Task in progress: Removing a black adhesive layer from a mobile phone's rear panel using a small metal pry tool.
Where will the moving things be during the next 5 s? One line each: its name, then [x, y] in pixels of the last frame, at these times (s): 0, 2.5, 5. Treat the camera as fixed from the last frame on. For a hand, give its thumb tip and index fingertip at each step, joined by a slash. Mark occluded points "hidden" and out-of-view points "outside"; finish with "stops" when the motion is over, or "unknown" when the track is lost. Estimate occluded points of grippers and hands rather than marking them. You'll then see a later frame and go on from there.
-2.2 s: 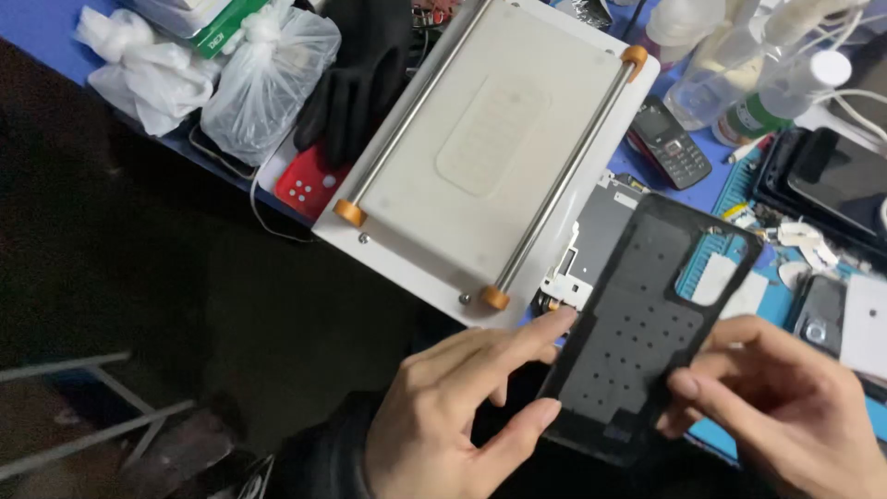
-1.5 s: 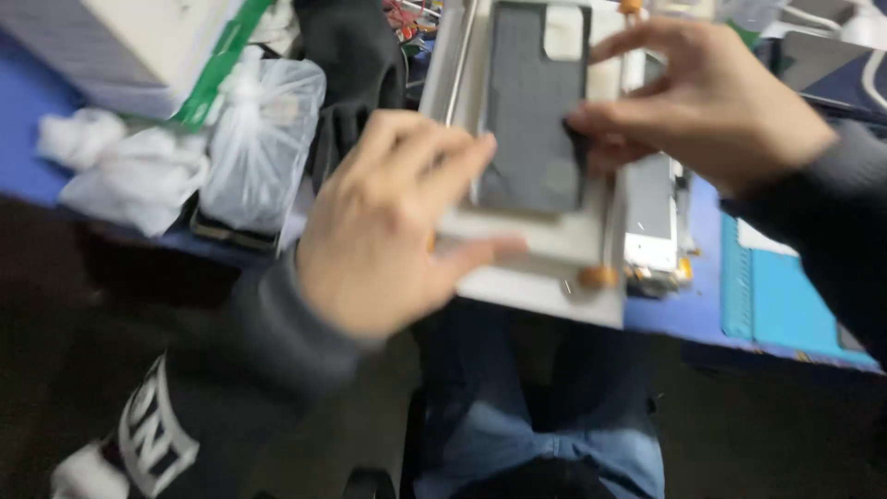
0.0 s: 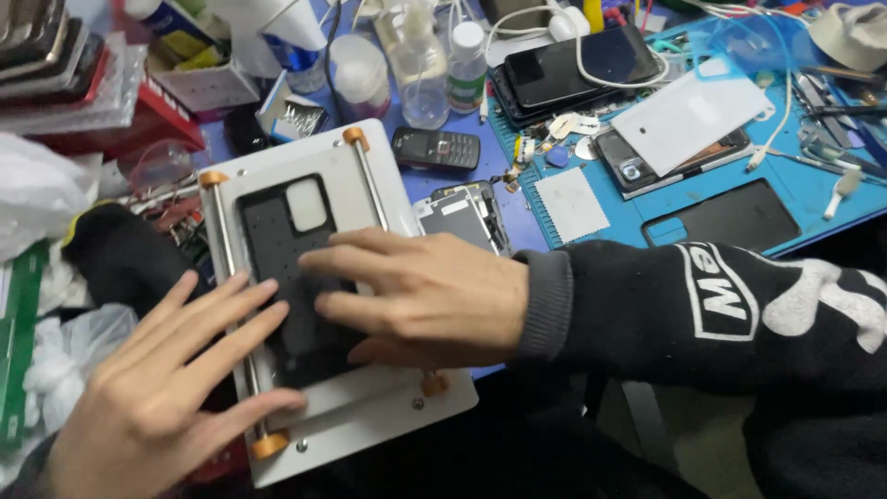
black phone rear panel: [302, 281] [340, 276] [340, 276]
left hand: [292, 400]/[272, 303] [318, 327]/[342, 287] unknown
right hand: [367, 358]/[332, 301] [467, 436]/[434, 420] outside

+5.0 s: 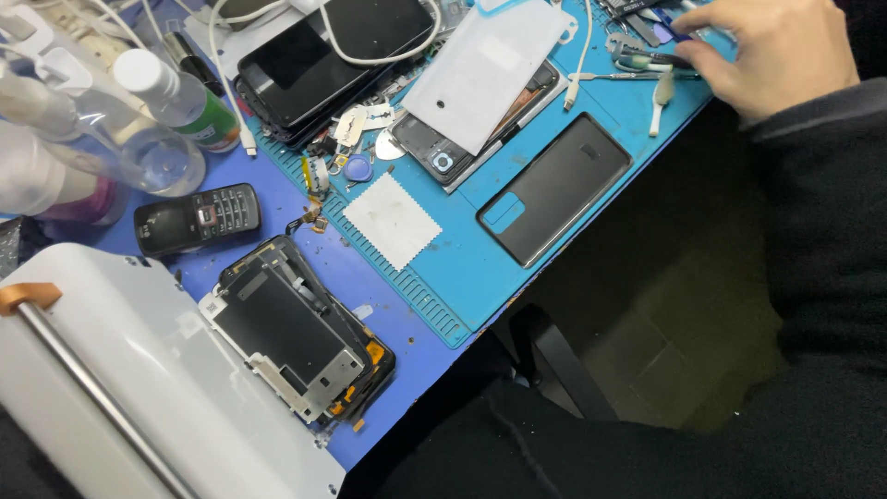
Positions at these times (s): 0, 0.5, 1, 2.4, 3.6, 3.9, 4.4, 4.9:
double-edged razor blade: hidden hidden hidden hidden [305, 148] [277, 383] outside outside
right hand: [681, 53]/[686, 30] [661, 47]/[660, 27] [695, 50]/[686, 28] [368, 123]/[326, 102] [330, 124]/[312, 104] [292, 363]/[279, 338] outside outside

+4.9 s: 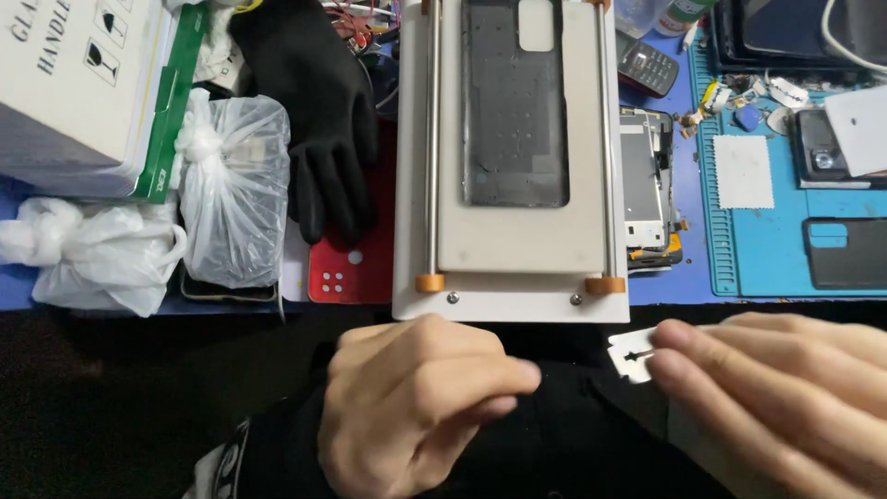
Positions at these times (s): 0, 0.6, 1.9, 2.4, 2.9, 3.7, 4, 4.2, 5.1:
double-edged razor blade: [640, 355] [577, 267] hidden [701, 290] [564, 237] [577, 261] [582, 258] [586, 258] [597, 266]
left hand: [533, 390]/[516, 380] [537, 283]/[540, 278] [573, 291]/[525, 243] [603, 309]/[532, 247] [543, 269]/[546, 243] [543, 261]/[534, 271] [529, 242]/[525, 272] [531, 256]/[533, 256] [533, 261]/[537, 268]
right hand: [676, 394]/[646, 362] [599, 319]/[583, 304] unknown

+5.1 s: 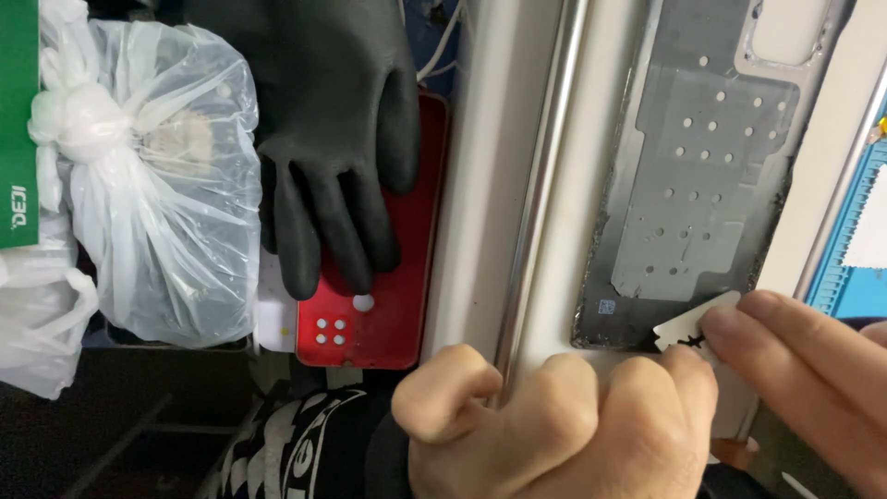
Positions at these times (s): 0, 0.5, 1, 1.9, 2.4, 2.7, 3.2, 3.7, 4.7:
double-edged razor blade: [699, 330] [699, 331] [693, 322] [714, 325] [705, 326] [704, 323] [702, 324] [696, 312] [699, 314]
left hand: [670, 367]/[682, 390] [659, 359]/[672, 385] [664, 369]/[670, 408] [668, 378]/[686, 398] [673, 354]/[699, 383] [657, 360]/[677, 400] [664, 376]/[694, 407] [668, 360]/[686, 390] [703, 374]/[685, 372]
right hand: [769, 392]/[733, 333] [766, 391]/[744, 341] [744, 398]/[732, 322] unknown

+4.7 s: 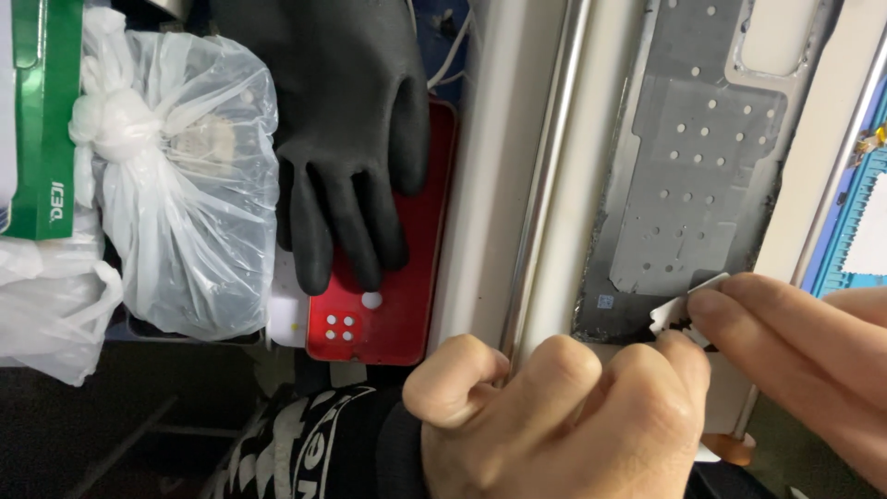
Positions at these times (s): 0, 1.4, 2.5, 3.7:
left hand: [687, 358]/[671, 358] [674, 356]/[666, 356] [676, 371]/[676, 378] [671, 388]/[726, 383]
right hand: [757, 392]/[721, 292] [737, 395]/[720, 294] [760, 382]/[727, 302] [784, 376]/[795, 342]

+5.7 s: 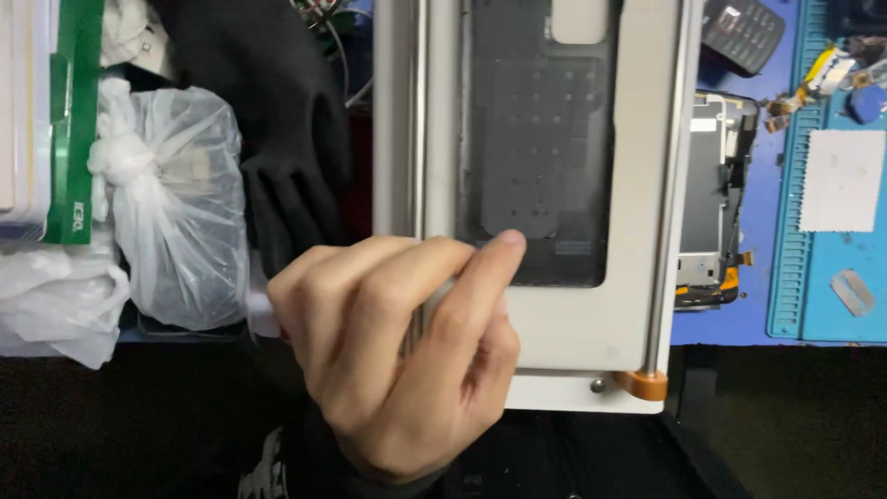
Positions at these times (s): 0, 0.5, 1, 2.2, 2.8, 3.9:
small metal pry tool: hidden [707, 269] [710, 316] [682, 320] [705, 322] [680, 308]
left hand: [479, 284]/[508, 241] [548, 319]/[495, 249] [543, 322]/[489, 257] [574, 398]/[523, 292] [558, 351]/[488, 216] [567, 335]/[491, 224]

